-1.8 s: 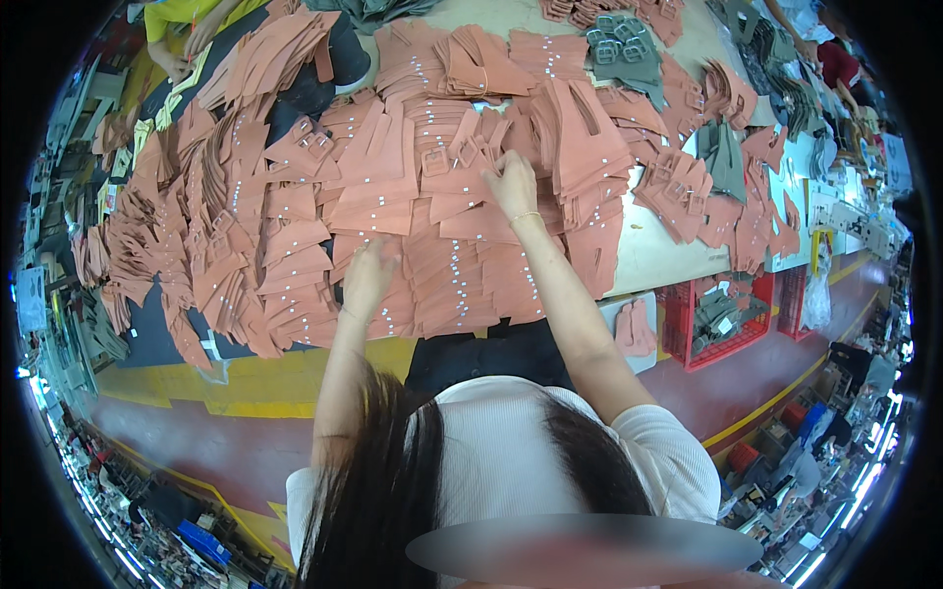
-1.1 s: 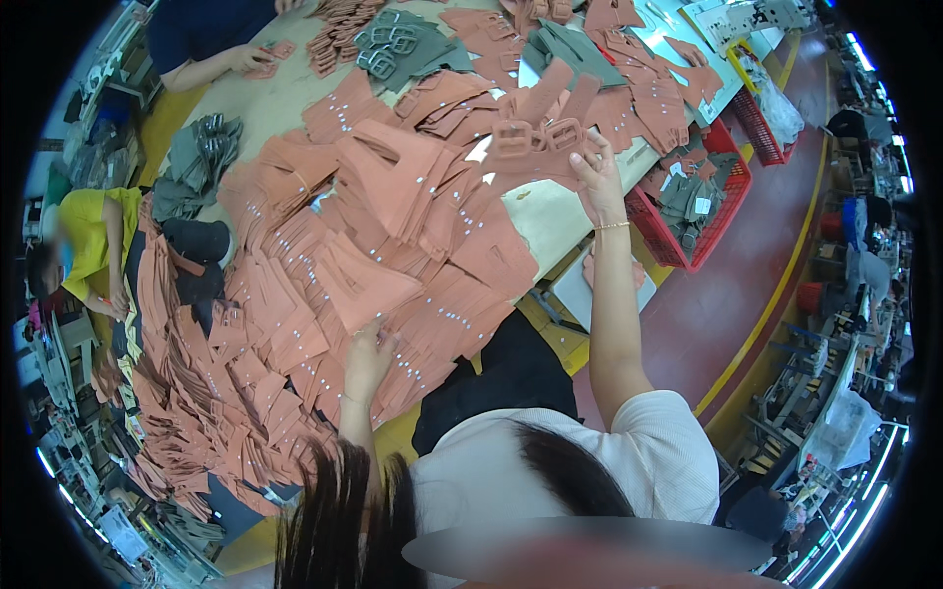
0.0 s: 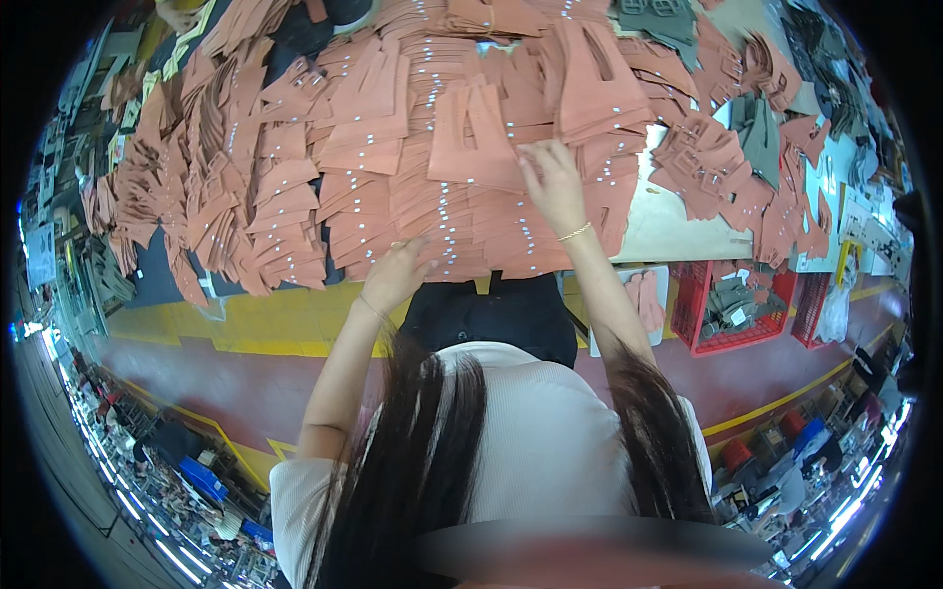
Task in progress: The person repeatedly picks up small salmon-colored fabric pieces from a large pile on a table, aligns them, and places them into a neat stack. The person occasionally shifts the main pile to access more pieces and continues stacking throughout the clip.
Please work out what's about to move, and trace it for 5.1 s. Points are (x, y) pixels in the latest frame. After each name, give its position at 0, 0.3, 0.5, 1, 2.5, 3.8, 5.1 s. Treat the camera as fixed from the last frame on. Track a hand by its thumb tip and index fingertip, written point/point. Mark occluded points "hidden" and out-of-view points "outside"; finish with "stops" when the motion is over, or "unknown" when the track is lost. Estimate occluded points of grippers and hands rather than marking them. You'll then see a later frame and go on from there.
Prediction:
notched salmon fabric piece: hidden hidden hidden hidden (383, 81) (330, 328) (335, 345)
left hand: (432, 265)/(422, 239) (402, 262)/(392, 244) (393, 238)/(394, 229) (374, 203)/(387, 198) (369, 105)/(371, 111) (327, 325)/(335, 326) (329, 340)/(338, 337)
right hand: (525, 164)/(534, 139) (498, 177)/(512, 147) (502, 175)/(521, 146) (503, 175)/(527, 162) (508, 167)/(529, 160) (344, 237)/(352, 228) (333, 262)/(315, 248)

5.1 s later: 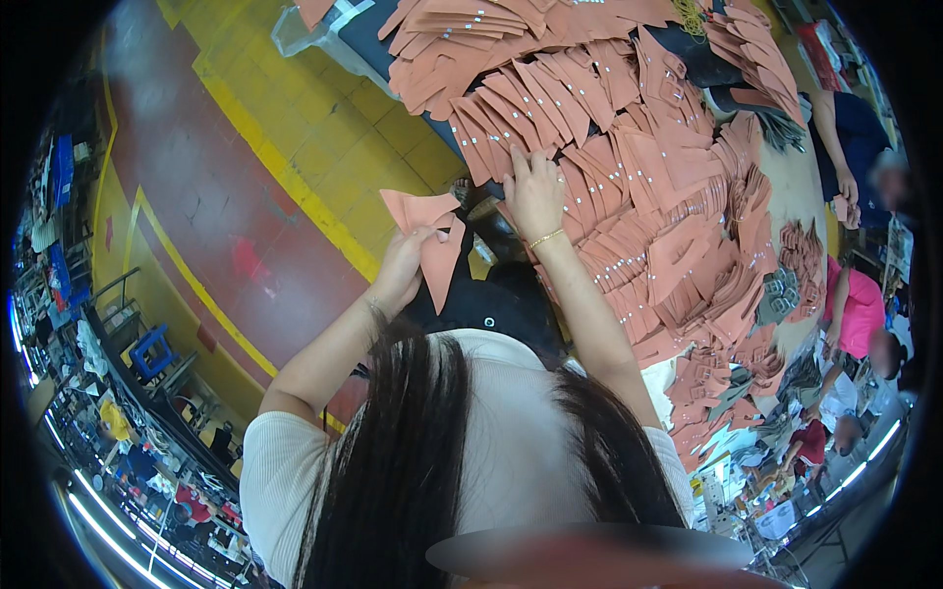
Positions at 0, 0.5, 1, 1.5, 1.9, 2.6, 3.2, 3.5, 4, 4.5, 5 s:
right hand: (510, 177)/(517, 149) (490, 197)/(502, 158) (510, 164)/(515, 147) (580, 137)/(581, 116) (563, 133)/(571, 117) (566, 117)/(569, 114) (544, 119)/(557, 107) (542, 119)/(551, 106) (529, 128)/(541, 108) (535, 129)/(539, 110) (526, 133)/(526, 115)

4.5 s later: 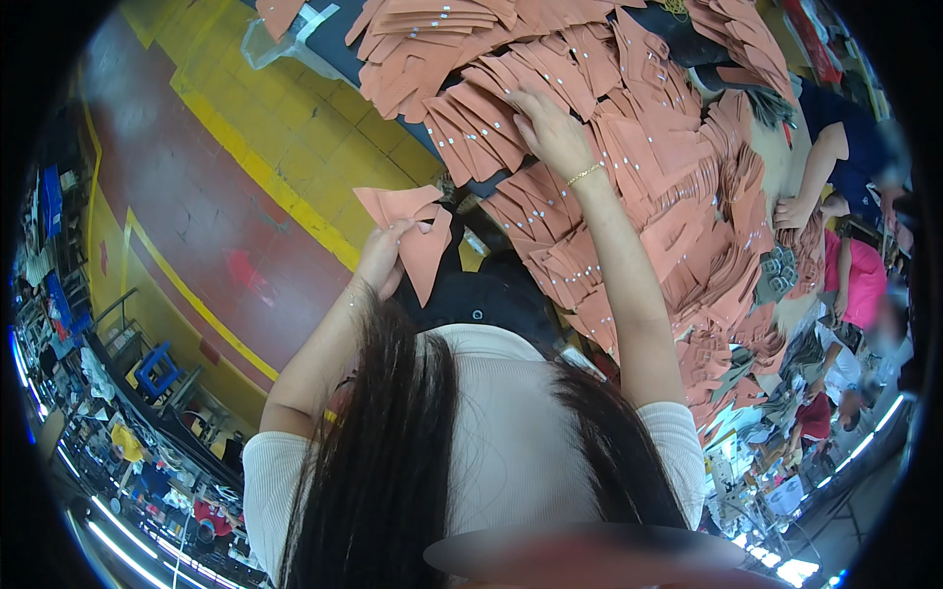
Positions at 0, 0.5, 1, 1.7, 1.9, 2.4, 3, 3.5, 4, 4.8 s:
notched salmon fabric piece: (413, 230) (413, 232) (414, 223) (419, 225) (419, 224) (417, 225) (409, 224) (393, 221) (352, 180) (338, 179)
salmon fabric piece with buckles: hidden hidden hidden hidden hidden outside outside outside (361, 128) (346, 170)
left hand: (408, 220)/(423, 225) (408, 222)/(424, 227) (408, 216)/(421, 221) (415, 215)/(429, 221) (416, 216)/(431, 222) (416, 217)/(430, 221) (405, 217)/(420, 221) (386, 214)/(404, 216) (346, 164)/(371, 161) (336, 160)/(356, 152)
right hand: (513, 123)/(516, 104) (504, 128)/(503, 109) (475, 152)/(491, 116) (476, 153)/(493, 114) (478, 153)/(494, 113) (481, 152)/(499, 115) (463, 51)/(471, 24) (467, 11)/outside (389, 172)/(385, 146) outside

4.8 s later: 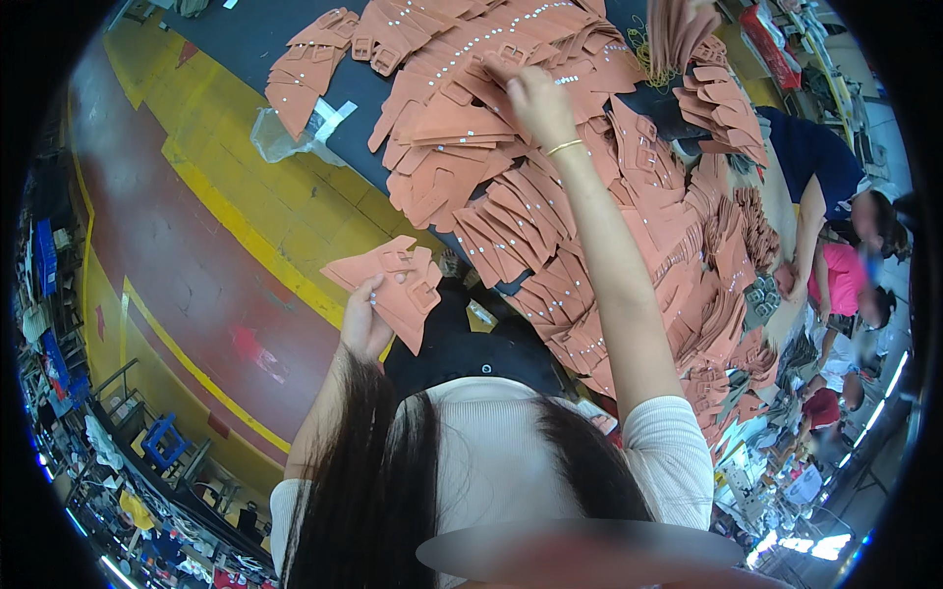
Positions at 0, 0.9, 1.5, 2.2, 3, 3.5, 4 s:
notched salmon fabric piece: (383, 292) (389, 256) (392, 239) (427, 245) (426, 284) (499, 300) hidden
salmon fabric piece with buckles: (392, 284) (396, 246) (400, 232) (436, 239) (432, 282) (500, 300) hidden
salmon fabric piece with buckles: (516, 77) (406, 233) (417, 219) (469, 238) (458, 285) (516, 314) hidden
thin yellow rubber band: hidden hidden hidden hidden hidden (577, 244) (492, 314)
left hand: (380, 274)/(395, 263) (388, 248)/(397, 228) (359, 215)/(395, 201) (411, 221)/(438, 215) (435, 287)/(435, 256) (483, 309)/(514, 275) (489, 306)/(490, 291)
right hand: (511, 81)/(517, 72) (524, 153)/(527, 132) (515, 173)/(522, 140) (532, 242)/(533, 226) (601, 196)/(606, 197) (579, 243)/(583, 235) (494, 335)/(496, 280)

